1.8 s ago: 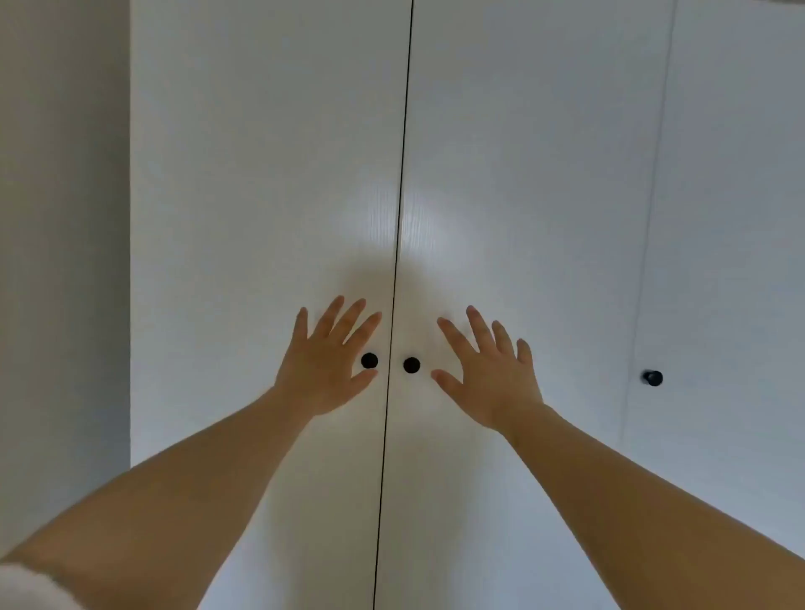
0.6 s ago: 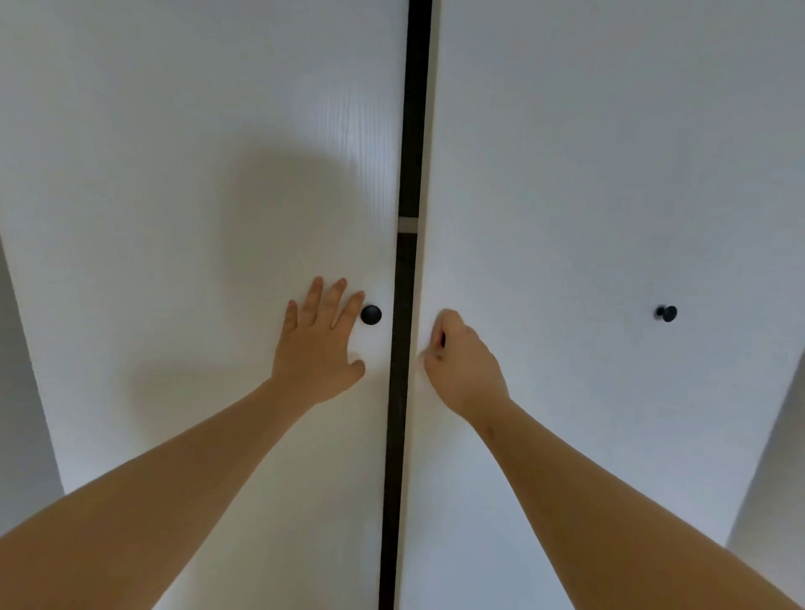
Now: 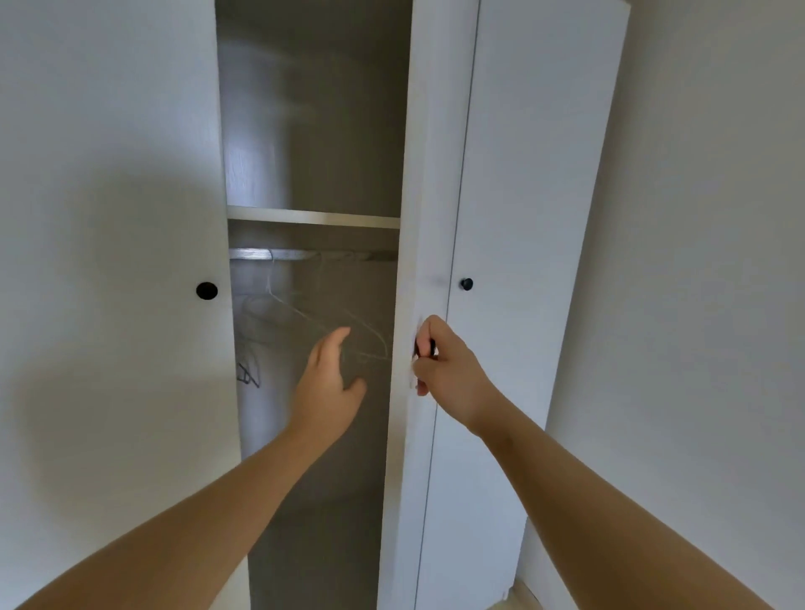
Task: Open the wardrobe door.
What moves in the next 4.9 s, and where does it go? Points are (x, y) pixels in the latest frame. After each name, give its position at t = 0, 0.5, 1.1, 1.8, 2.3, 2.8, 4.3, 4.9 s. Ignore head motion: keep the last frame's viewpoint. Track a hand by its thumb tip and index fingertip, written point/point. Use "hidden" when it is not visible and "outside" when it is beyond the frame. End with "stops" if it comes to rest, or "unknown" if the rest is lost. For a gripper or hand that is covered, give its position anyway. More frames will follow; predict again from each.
white wardrobe door with black knob: (425, 302) (461, 307) (534, 296) stops
white wardrobe door with black knob: (107, 302) (107, 302) (107, 302) (107, 302) (18, 280) outside hidden hidden
left hand: (357, 375)/(346, 324) (502, 376)/(497, 342) (425, 353)/(431, 331) (210, 304)/(207, 275) (214, 300)/(212, 296) (84, 360)/(102, 358) unknown
right hand: (424, 363)/(422, 357) (587, 381)/(575, 379) (494, 371)/(490, 355) (280, 326)/(280, 314) (278, 344)/(276, 333) (168, 410)/(150, 404) unknown

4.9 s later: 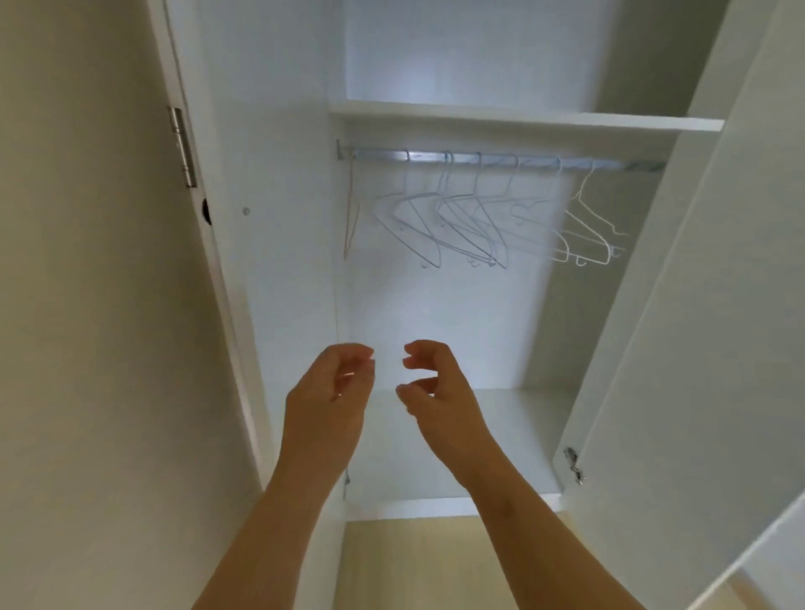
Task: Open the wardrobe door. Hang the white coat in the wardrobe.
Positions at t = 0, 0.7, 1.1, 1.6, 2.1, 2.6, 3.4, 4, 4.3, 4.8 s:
left hand: (366, 357)/(375, 348) outside outside unknown
right hand: (398, 382)/(401, 345) outside unknown

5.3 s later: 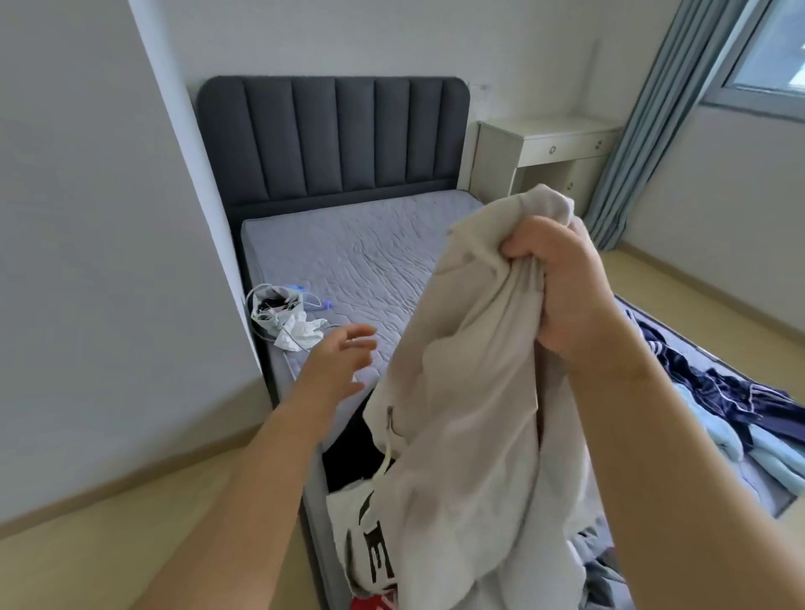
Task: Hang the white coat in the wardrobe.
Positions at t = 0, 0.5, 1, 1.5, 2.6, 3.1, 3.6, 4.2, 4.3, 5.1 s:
white coat with dark lettering: (472, 434) (437, 533) (448, 537) (419, 427) (405, 470) (327, 513) outside hidden hidden hidden
left hand: (370, 350)/(380, 329) (402, 443)/(421, 433) (416, 422)/(416, 427) (332, 259)/(338, 251) (368, 390)/(374, 382) (185, 509)/(186, 487) unknown
right hand: (500, 248)/(522, 245) (454, 442)/(447, 438) (466, 444)/(476, 434) (414, 307)/(419, 315) (466, 392)/(471, 361) (323, 420)/(347, 441) outside unknown

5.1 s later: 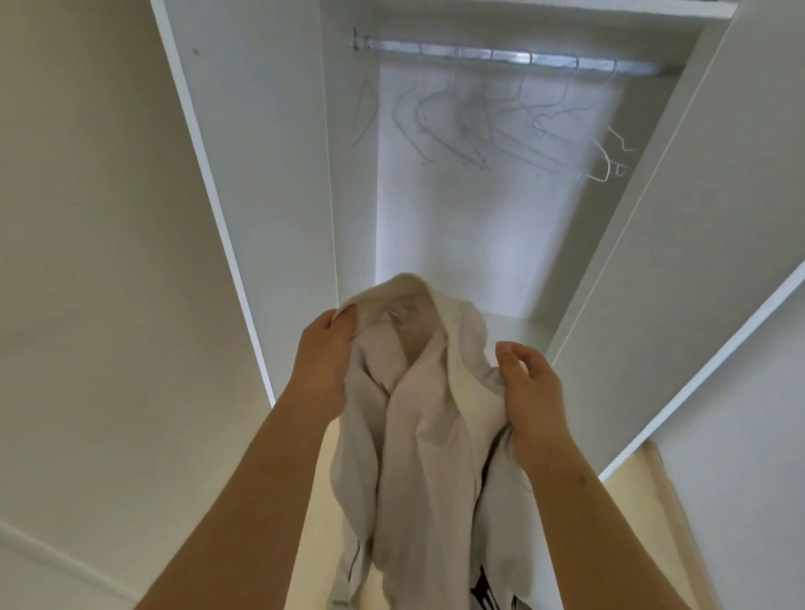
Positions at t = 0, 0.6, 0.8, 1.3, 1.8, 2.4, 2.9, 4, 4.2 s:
white coat with dark lettering: (425, 453) (346, 240) (338, 214) (358, 171) (360, 152) (359, 150) (350, 168) (365, 201) (378, 207)
pink wire hanger: (365, 113) (365, 113) (365, 113) (365, 113) (367, 104) (374, 91) (371, 95) (391, 170) (398, 169)
left hand: (352, 304)/(368, 313) (295, 142)/(303, 141) (300, 128)/(308, 127) (327, 98)/(333, 101) (326, 97)/(333, 98) (329, 99)/(337, 96) (322, 106)/(327, 108) (375, 133)/(378, 125) (390, 144)/(391, 143)
right hand: (500, 342)/(495, 340) (413, 207)/(404, 195) (393, 207)/(386, 199) (380, 180)/(377, 178) (354, 116)/(362, 120) (366, 111)/(364, 105) (368, 117)/(368, 114) (430, 209)/(426, 206) (443, 209)/(440, 208)

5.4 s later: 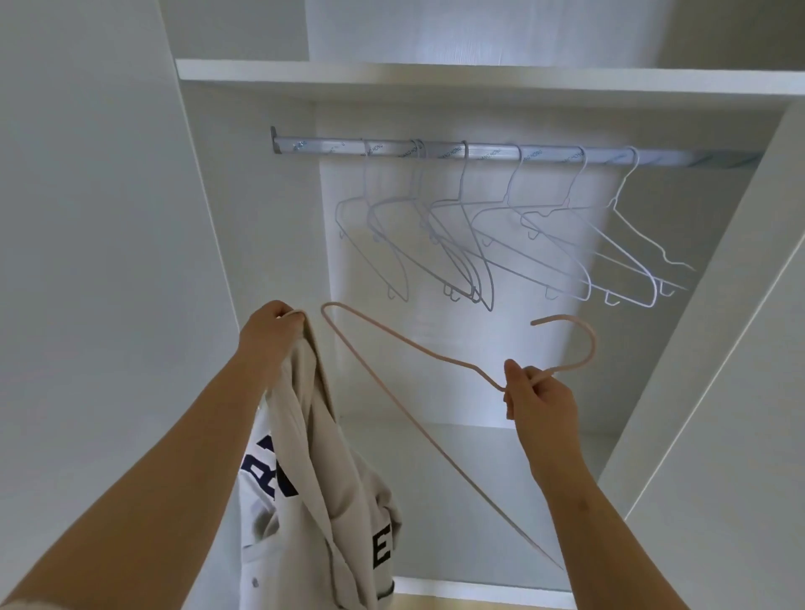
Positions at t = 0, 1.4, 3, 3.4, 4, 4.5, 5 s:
white coat with dark lettering: (314, 491) (357, 496) (307, 460) (295, 473) (383, 489) (446, 474) (430, 468)
pink wire hanger: (447, 409) (437, 424) (400, 331) (360, 366) (415, 413) (450, 340) (443, 337)
left hand: (294, 316)/(296, 323) (417, 377)/(397, 359) (305, 267)/(290, 267) (252, 294)/(250, 303) (369, 360)/(350, 371) (416, 330)/(392, 342) (397, 340)/(386, 344)
right hand: (509, 362)/(505, 400) (444, 339)/(436, 365) (377, 468)/(369, 479) (438, 411)/(429, 427) (555, 407)/(541, 418) (526, 362)/(526, 383) (542, 324)/(545, 384)

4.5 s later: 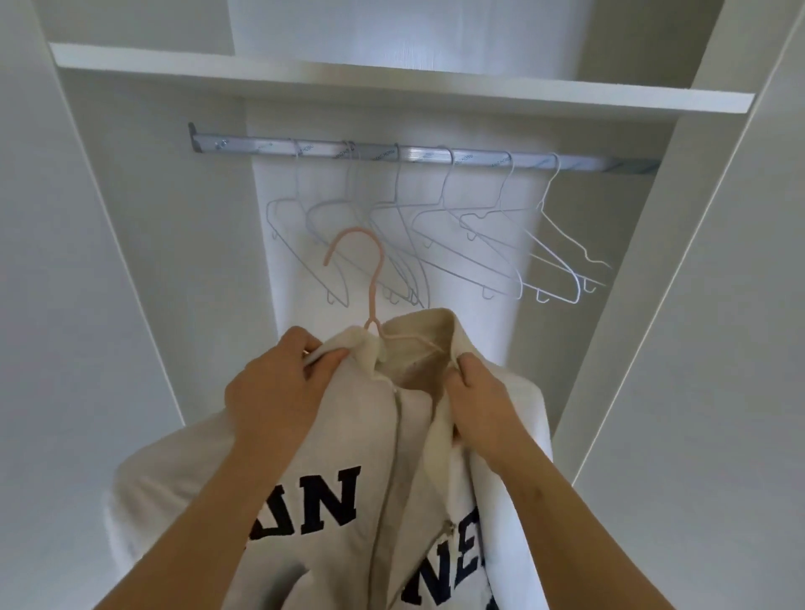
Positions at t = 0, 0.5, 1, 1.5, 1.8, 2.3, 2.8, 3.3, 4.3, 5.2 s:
white coat with dark lettering: (371, 484) (350, 481) (355, 502) (355, 516) (357, 506) (355, 505) (376, 512) (397, 505) (248, 303) (227, 286)
pink wire hanger: (374, 346) (362, 345) (390, 363) (392, 378) (387, 383) (379, 378) (395, 378) (414, 386) (236, 203) (220, 171)
left hand: (338, 338)/(313, 352) (314, 350)/(297, 356) (280, 397)/(268, 396) (327, 394)/(327, 386) (323, 346)/(333, 339) (330, 359)/(322, 394) (357, 379)/(330, 403) (344, 357)/(350, 370) (185, 223)/(189, 223) (190, 214)/(181, 191)
right hand: (451, 364)/(451, 385) (461, 326)/(466, 386) (471, 331)/(470, 391) (468, 350)/(456, 408) (469, 362)/(473, 414) (457, 356)/(470, 401) (471, 352)/(477, 402) (442, 361)/(453, 410) (252, 221)/(241, 222) (219, 202)/(209, 198)

